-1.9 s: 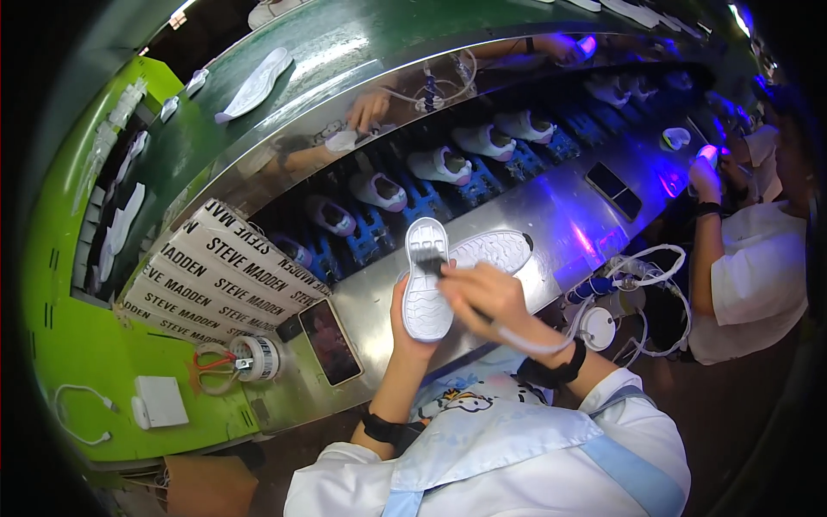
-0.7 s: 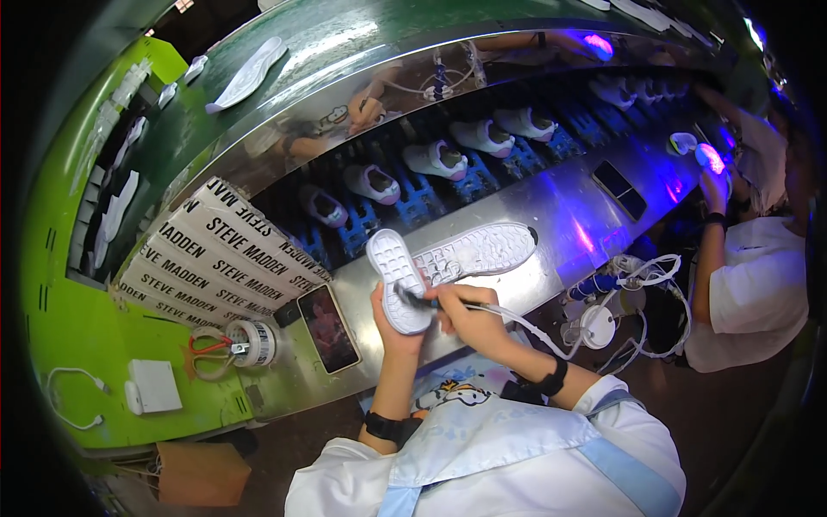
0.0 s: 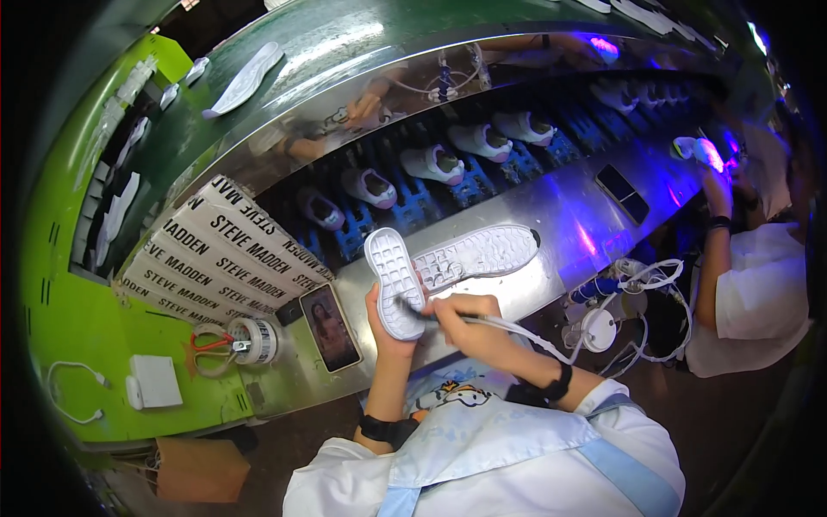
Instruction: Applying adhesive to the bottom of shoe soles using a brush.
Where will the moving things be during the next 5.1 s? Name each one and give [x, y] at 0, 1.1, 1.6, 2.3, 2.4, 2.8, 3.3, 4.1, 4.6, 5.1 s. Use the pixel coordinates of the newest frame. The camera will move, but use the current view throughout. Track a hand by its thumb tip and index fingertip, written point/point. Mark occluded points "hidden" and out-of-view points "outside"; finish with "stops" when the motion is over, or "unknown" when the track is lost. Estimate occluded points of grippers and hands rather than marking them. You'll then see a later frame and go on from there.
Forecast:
black glue brush with hose: [442, 314] [497, 292] [504, 279] [561, 268] [554, 270] [535, 274] [432, 313] [484, 340] [443, 337] [490, 312]
white shoe sole: [395, 284] [289, 53] [270, 68] stops
white shoe sole: hidden outside outside outside outside [413, 194] [399, 310] [435, 320] [416, 278] [416, 268]
left hand: [378, 284]/[408, 264] [280, 86]/[221, 77] [390, 21]/[369, 1] outside outside [380, 208]/[418, 189] [373, 313]/[398, 296] [435, 274]/[450, 297] [398, 283]/[422, 259] [385, 263]/[437, 246]
right hand: [444, 295]/[433, 298] [490, 307]/[488, 284] [503, 299]/[501, 275] [548, 270]/[555, 249] [544, 271]/[548, 254] [526, 292]/[527, 269] [421, 341]/[410, 328] [485, 337]/[468, 332] [439, 332]/[431, 318] [462, 327]/[454, 335]

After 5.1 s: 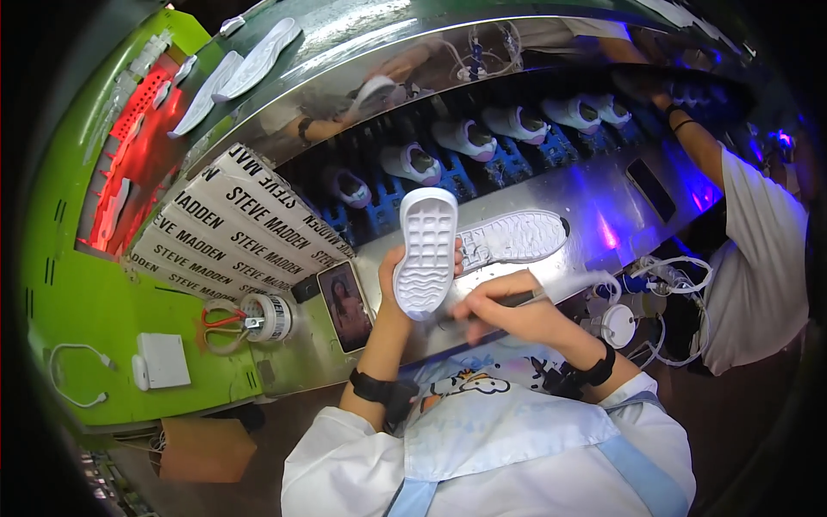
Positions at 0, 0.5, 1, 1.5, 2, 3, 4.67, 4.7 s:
black glue brush with hose: [498, 304] [488, 319] [565, 282] [596, 243] [591, 241] [477, 327] [534, 321] [534, 320]
white shoe sole: [425, 253] [479, 271] [502, 240] outside stops
white shoe sole: outside outside outside outside outside [415, 261] [483, 253] [487, 252]
left hand: [393, 248]/[448, 231] [479, 253]/[493, 256] [487, 207]/[511, 205] outside outside [388, 269]/[426, 248] [452, 233]/[501, 235] [456, 231]/[503, 234]
right hand: [467, 318]/[459, 325] [490, 333]/[483, 330] [578, 277]/[558, 277] [588, 256]/[594, 235] [589, 253]/[589, 238] [467, 351]/[451, 337] [519, 326]/[508, 321] [519, 325]/[508, 320]

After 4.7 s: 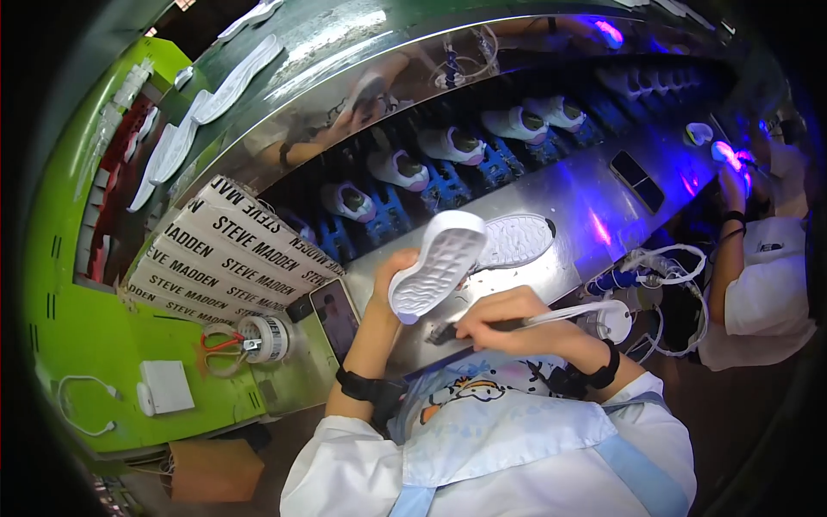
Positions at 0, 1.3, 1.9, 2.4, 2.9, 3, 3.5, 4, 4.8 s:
black glue brush with hose: [485, 327] [567, 240] [583, 241] [519, 308] [465, 341] [461, 309] [507, 349] [460, 361] [502, 346]
white shoe sole: [437, 266] [218, 101] stops
white shoe sole: outside outside outside [463, 226] [453, 276] [435, 269] [446, 336] [425, 289] [477, 298]
left hand: [405, 249]/[456, 246] outside outside [402, 187]/[446, 183] [486, 210]/[517, 211] [495, 212]/[522, 214] [450, 287]/[461, 313] [408, 297]/[440, 274] [464, 277]/[491, 270]
right hand: [470, 333]/[459, 329] [579, 240]/[566, 229] [588, 250]/[581, 232] [509, 307]/[498, 289] [452, 335]/[444, 327] [448, 337]/[437, 331] [499, 360]/[480, 355] [456, 347]/[449, 331] [496, 353]/[488, 352]

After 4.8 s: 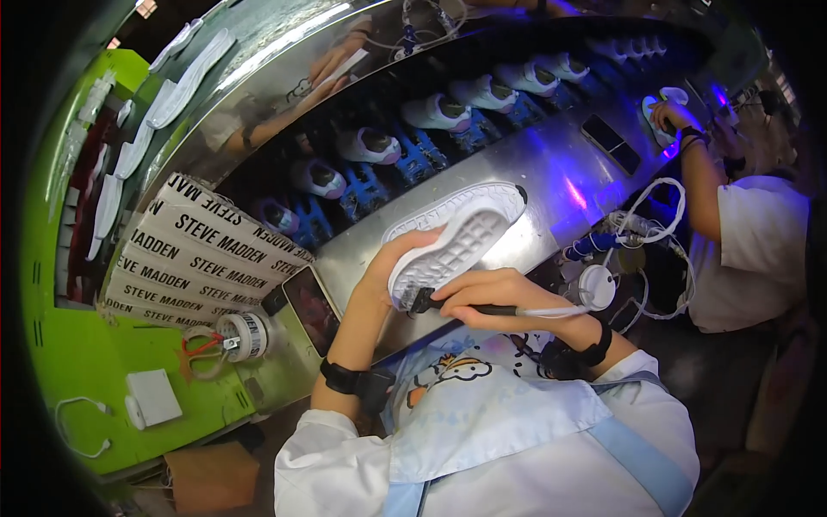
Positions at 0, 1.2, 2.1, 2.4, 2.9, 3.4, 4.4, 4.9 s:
black glue brush with hose: [472, 306] [497, 267] [523, 226] [531, 221] [542, 235] [445, 274] [480, 302] [451, 262]
white shoe sole: [447, 257] [236, 33] stops
white shoe sole: outside outside outside outside outside [393, 269] [423, 291] [393, 235]
left hand: [431, 235]/[461, 228] [261, 68]/[316, 36] outside outside outside [369, 269]/[397, 258] [425, 249]/[445, 271] [379, 258]/[401, 247]
right hand: [466, 314]/[458, 313] [555, 244]/[518, 251] [545, 222]/[518, 214] [542, 227]/[526, 217] [527, 234]/[527, 215] [432, 303]/[421, 287] [473, 314]/[459, 306] [447, 270]/[434, 255]

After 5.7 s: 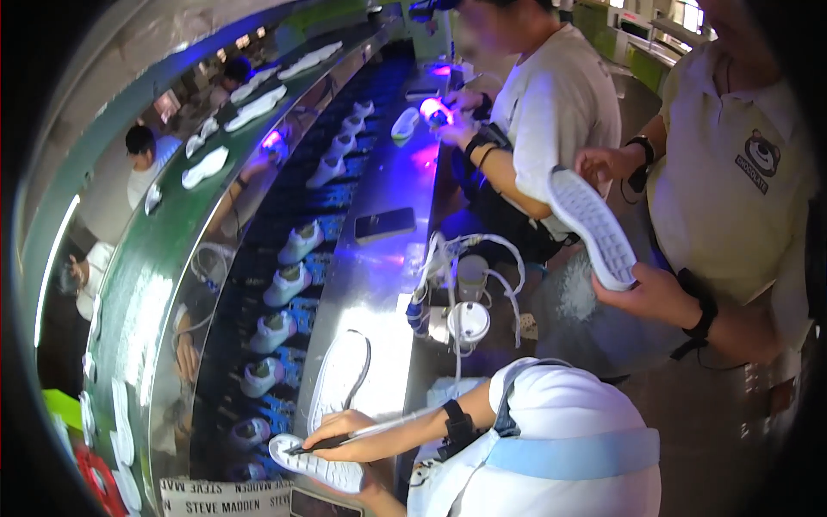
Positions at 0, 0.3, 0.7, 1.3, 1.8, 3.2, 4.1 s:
black glue brush with hose: [328, 443] [348, 482] [342, 463] [360, 465] [360, 441] [319, 404] [353, 355]
white shoe sole: [317, 464] [300, 465] [301, 481] [323, 463] [324, 468] [186, 446] [129, 442]
white shoe sole: [204, 167] [204, 167] [204, 167] [204, 167] [204, 167] [204, 167] [166, 248]
left hand: [309, 458]/[331, 437] [299, 484]/[297, 446] [292, 493]/[301, 453] [316, 458]/[329, 440] [315, 452]/[329, 443] [182, 449]/[180, 417] [157, 258]/[149, 256]
right hand: [329, 461]/[319, 457] [348, 487]/[332, 484] [335, 486]/[336, 490] [361, 477]/[360, 477] [360, 459]/[359, 463] [330, 360]/[327, 389] [353, 364]/[345, 357]

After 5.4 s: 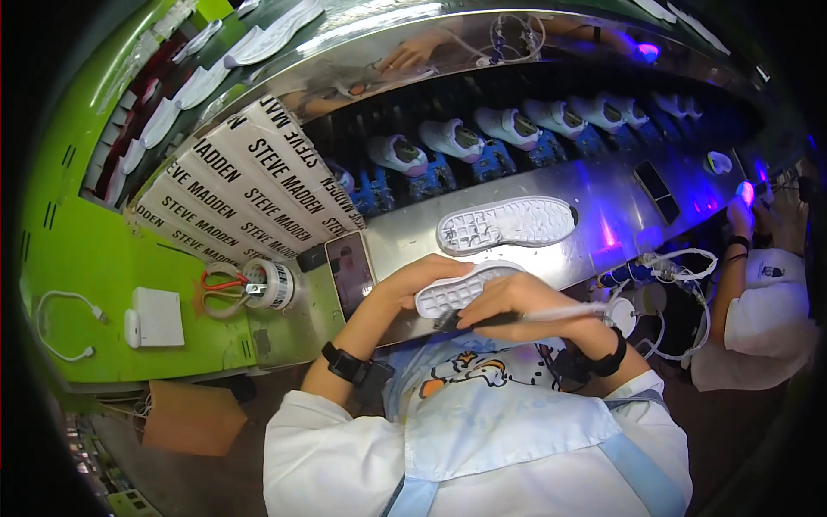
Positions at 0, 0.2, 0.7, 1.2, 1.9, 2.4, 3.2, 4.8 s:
black glue brush with hose: [491, 319] [515, 310] [462, 291] [514, 262] [533, 279] [605, 217] [592, 231] [542, 304]
white shoe sole: [465, 291] [458, 291] [429, 240] [447, 225] [495, 245] [362, 6] [305, 9] [305, 9]
white shoe sole: outside outside outside outside outside outside outside [458, 284]
left hand: [467, 257]/[481, 269] [459, 252]/[475, 273] [402, 244]/[434, 214] [413, 220]/[459, 201] [507, 226]/[512, 235] [446, 26]/[484, 20] outside [476, 248]/[481, 263]
right hand: [488, 333]/[469, 327] [517, 315]/[501, 310] [457, 304]/[446, 291] [484, 271]/[473, 281] [530, 282]/[521, 280] [637, 218]/[612, 213] [603, 239]/[600, 225] [527, 311]/[515, 303]

